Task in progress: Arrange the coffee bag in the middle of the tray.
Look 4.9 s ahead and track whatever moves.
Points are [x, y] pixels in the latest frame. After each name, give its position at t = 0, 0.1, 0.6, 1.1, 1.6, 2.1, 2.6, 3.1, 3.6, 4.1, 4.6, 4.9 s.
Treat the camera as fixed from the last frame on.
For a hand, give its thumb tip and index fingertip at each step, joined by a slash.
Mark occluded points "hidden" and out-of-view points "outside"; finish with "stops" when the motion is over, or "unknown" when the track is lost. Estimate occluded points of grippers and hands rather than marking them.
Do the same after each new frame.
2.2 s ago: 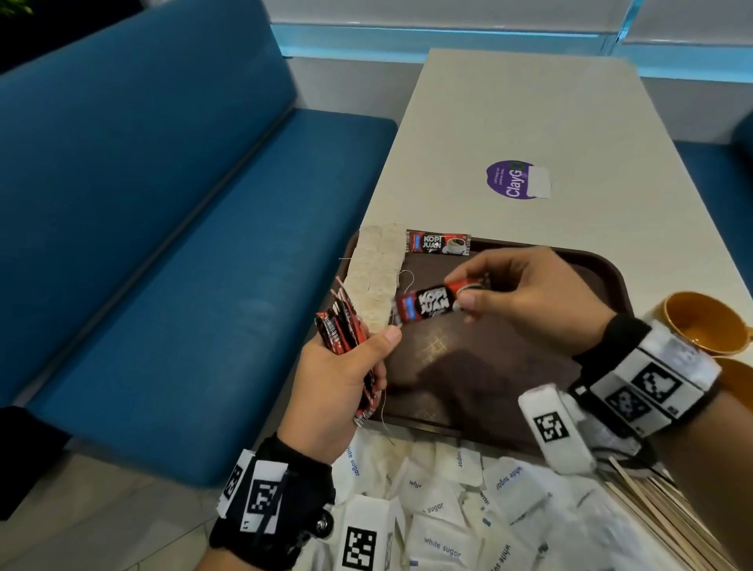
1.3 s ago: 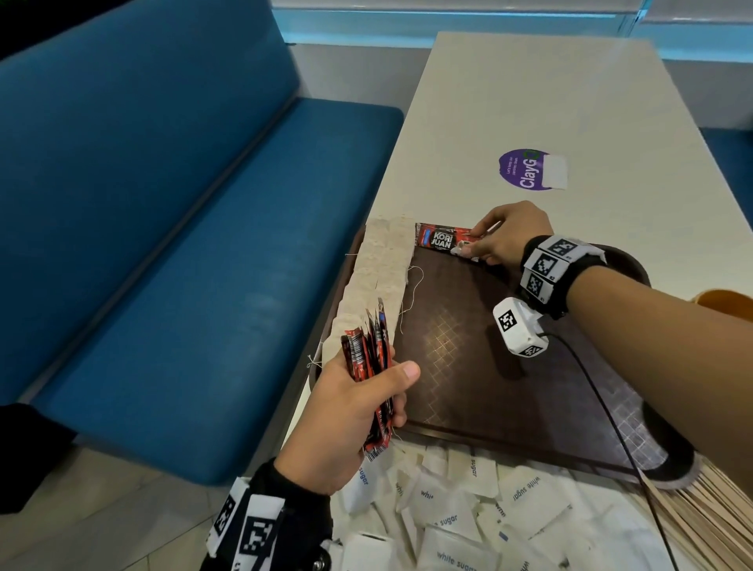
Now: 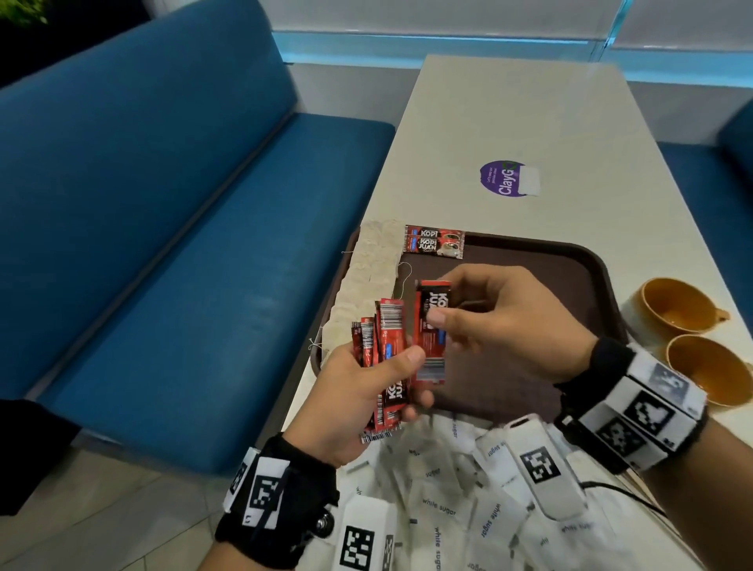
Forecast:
bunch of red coffee sachets: [379, 365] [372, 366] [349, 357] [377, 352] [363, 338] [353, 346] [355, 340] [358, 341] [373, 338] [369, 364] [361, 360] [373, 358]
red Kopi Juan coffee sachet: [432, 331] [435, 327] [426, 346] [452, 316] [424, 350] [439, 259] [434, 252] [432, 256] stops
red Kopi Juan coffee sachet: hidden hidden hidden hidden hidden hidden hidden hidden hidden [455, 326] [419, 355] [434, 359]
left hand: [422, 349]/[424, 346] [408, 339]/[408, 346] [395, 338]/[371, 340] [440, 353]/[405, 342] [414, 333]/[385, 328] [384, 308]/[367, 321] [376, 326]/[375, 305] [384, 335]/[385, 309] [403, 343]/[410, 336] [408, 336]/[409, 360] [416, 365]/[405, 352] [435, 374]/[410, 359]
right hand: [433, 317]/[431, 303] [448, 316]/[453, 302] [460, 360]/[457, 355] [435, 340]/[446, 313] [439, 365]/[419, 301] [464, 266]/[462, 251] [448, 256]/[457, 249] [448, 259]/[464, 247] [450, 254]/[453, 256] [470, 328]/[480, 319] [468, 379]/[436, 382] [442, 358]/[454, 359]

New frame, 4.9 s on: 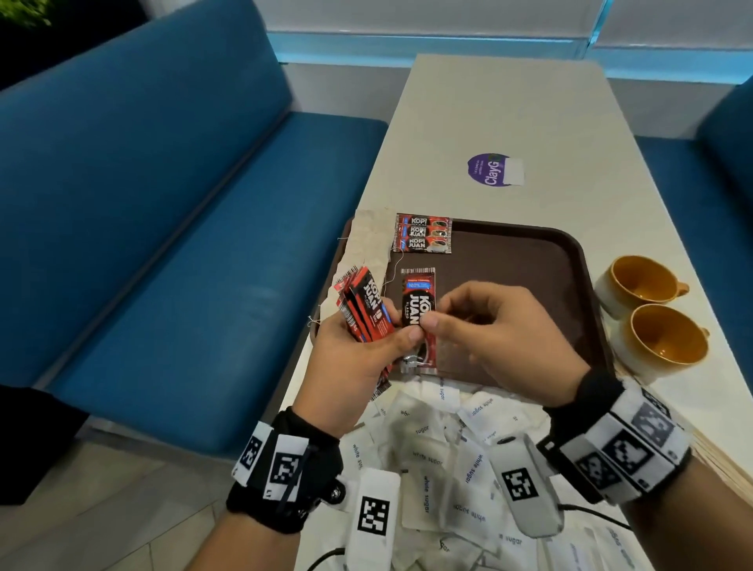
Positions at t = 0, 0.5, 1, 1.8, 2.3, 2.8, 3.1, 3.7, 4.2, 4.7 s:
bunch of red coffee sachets: [366, 320] [344, 309] [336, 315] [339, 314] [360, 320] [351, 339] [338, 338] [359, 321] [322, 330] [335, 334]
red Kopi Juan coffee sachet: [419, 319] [425, 319] [432, 240] [419, 247] stops
red Kopi Juan coffee sachet: hidden hidden hidden hidden hidden [428, 323] [434, 328] [423, 339] [434, 275] [421, 257]
left hand: [420, 332]/[398, 321] [398, 312]/[375, 311] [378, 306]/[356, 315] [375, 321]/[362, 314] [376, 325]/[393, 311] [380, 304]/[388, 332] [393, 334]/[369, 330] [401, 344]/[382, 333] [364, 314]/[346, 325] [371, 320]/[358, 326]
right hand: [426, 317]/[436, 320] [430, 316]/[428, 314] [446, 247]/[450, 241] [426, 254]/[445, 242] [422, 247]/[426, 249] [454, 319]/[461, 308] [454, 350]/[461, 346] [446, 301]/[467, 298] [457, 262]/[464, 255] [441, 259]/[442, 252]

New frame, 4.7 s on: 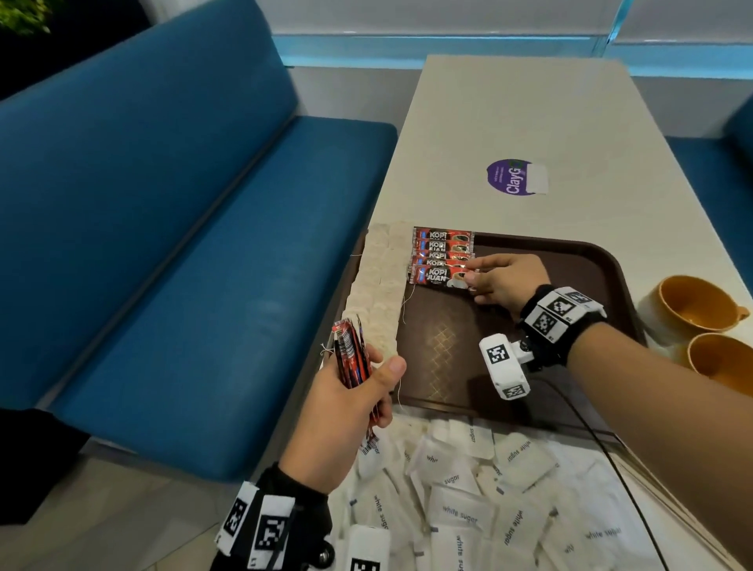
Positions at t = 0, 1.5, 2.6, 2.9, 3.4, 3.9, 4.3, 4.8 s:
bunch of red coffee sachets: [354, 372] [382, 399] [370, 383] [390, 392] [352, 382] [354, 387] [352, 387] [370, 375]
red Kopi Juan coffee sachet: hidden [421, 382] [451, 411] [466, 408] [445, 304] [440, 288] stops
left hand: [395, 358]/[379, 361] [428, 387]/[430, 378] [436, 392]/[401, 384] [458, 408]/[411, 398] [398, 358]/[371, 376] [397, 372]/[368, 383] [395, 377]/[367, 381] [389, 383]/[406, 357]
right hand: [465, 278]/[466, 270] [473, 375]/[477, 350] [495, 404]/[489, 388] [476, 366]/[476, 363] [481, 312]/[476, 301] [463, 291]/[467, 284] [459, 290]/[469, 283] [459, 286]/[463, 285]

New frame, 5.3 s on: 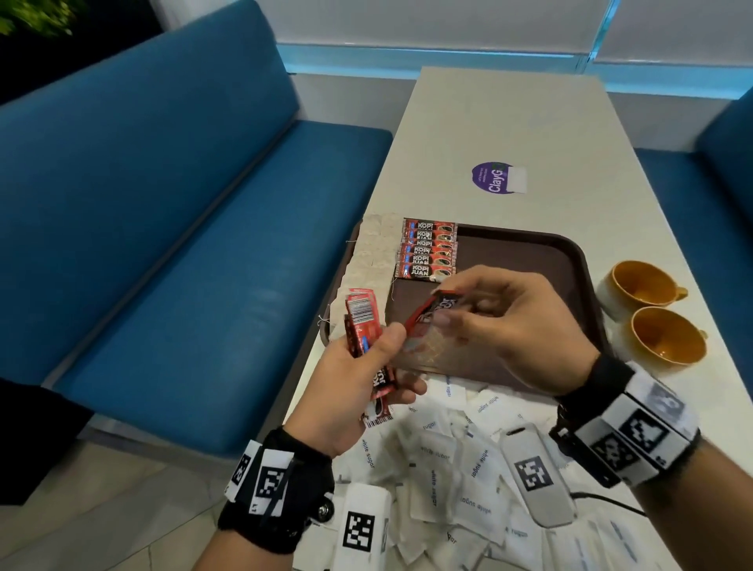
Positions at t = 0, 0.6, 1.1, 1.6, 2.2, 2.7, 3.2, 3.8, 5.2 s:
bunch of red coffee sachets: [368, 351] [355, 340] [369, 343] [356, 339] [343, 341] [346, 343] [345, 343] [375, 350] [380, 349]
red Kopi Juan coffee sachet: [431, 311] [417, 357] [422, 387] [429, 337] [427, 265] [424, 277] stops
red Kopi Juan coffee sachet: hidden hidden hidden hidden hidden hidden hidden [408, 334] [452, 384]
left hand: [400, 329]/[415, 339] [411, 342]/[383, 332] [427, 358]/[398, 349] [415, 345]/[389, 335] [352, 302]/[359, 305] [347, 318]/[370, 309] [350, 314]/[368, 307] [408, 339]/[415, 328] [419, 341]/[418, 346]
right hand: [438, 322]/[440, 303] [454, 379]/[435, 386] [439, 352]/[430, 335] [463, 343]/[457, 323] [446, 269]/[446, 259] [439, 282]/[449, 273] [436, 284]/[449, 274] [413, 299]/[411, 290] [437, 355]/[425, 327]

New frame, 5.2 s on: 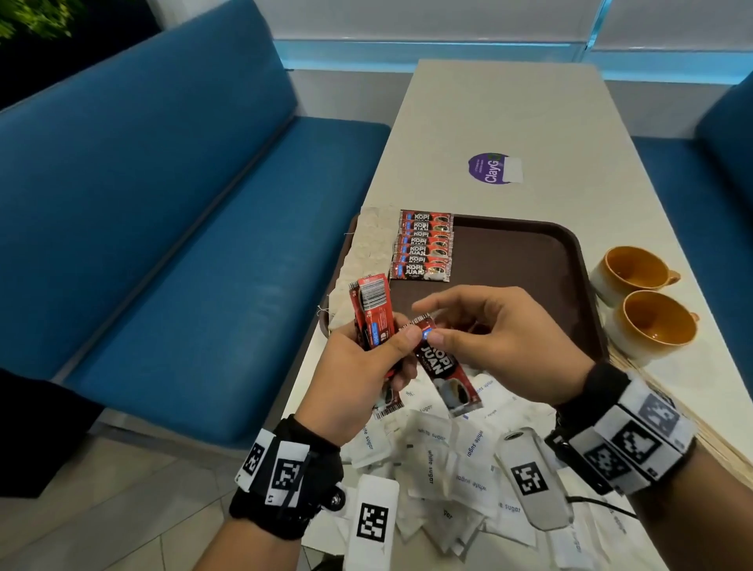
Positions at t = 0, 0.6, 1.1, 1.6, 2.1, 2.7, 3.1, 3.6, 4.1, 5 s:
bunch of red coffee sachets: [375, 333] [347, 338] [349, 336] [350, 337] [360, 333] [374, 337] [382, 345] [367, 341] [369, 331] [345, 342]
red Kopi Juan coffee sachet: [444, 365] [436, 275] [419, 276] stops
red Kopi Juan coffee sachet: hidden hidden hidden hidden [382, 312] [413, 311] [429, 294] [426, 319] [446, 329] [422, 287]
left hand: [412, 325]/[411, 330] [368, 323]/[371, 318] [356, 336]/[372, 315] [359, 337]/[373, 315] [384, 330]/[390, 325] [407, 321]/[406, 323] [406, 318]/[416, 332] [401, 328]/[406, 332] [409, 327]/[411, 318] [369, 330]/[377, 329]
right hand: [429, 337]/[418, 310] [457, 279]/[449, 273] [429, 283]/[440, 277] [425, 287]/[441, 275] [412, 255]/[418, 259] [423, 319]/[438, 297] [437, 318]/[448, 314] [435, 333]/[435, 308] [428, 353]/[430, 342] [447, 292]/[449, 288]

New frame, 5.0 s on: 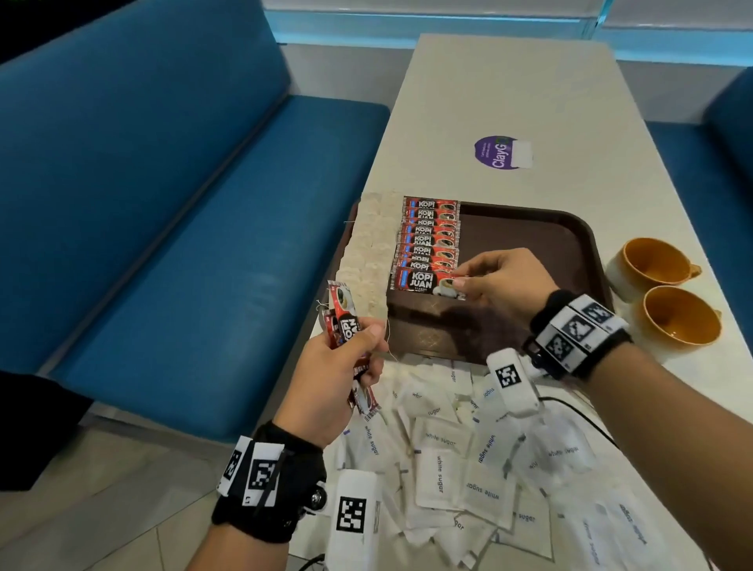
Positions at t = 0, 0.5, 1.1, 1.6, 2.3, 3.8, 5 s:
bunch of red coffee sachets: [348, 341] [345, 339] [348, 346] [348, 345] [368, 368] [338, 362] [368, 346]
red Kopi Juan coffee sachet: hidden hidden hidden hidden [391, 328] [423, 298] hidden
left hand: [375, 329]/[382, 327] [368, 330]/[376, 327] [372, 334]/[382, 330] [370, 334]/[380, 330] [384, 356]/[405, 344] [347, 319]/[365, 328] [414, 363]/[410, 354]
right hand: [456, 286]/[458, 282] [446, 287]/[456, 280] [432, 294]/[442, 275] [425, 298]/[436, 277] [423, 273]/[436, 275] [440, 304]/[449, 290] [429, 319]/[428, 303]

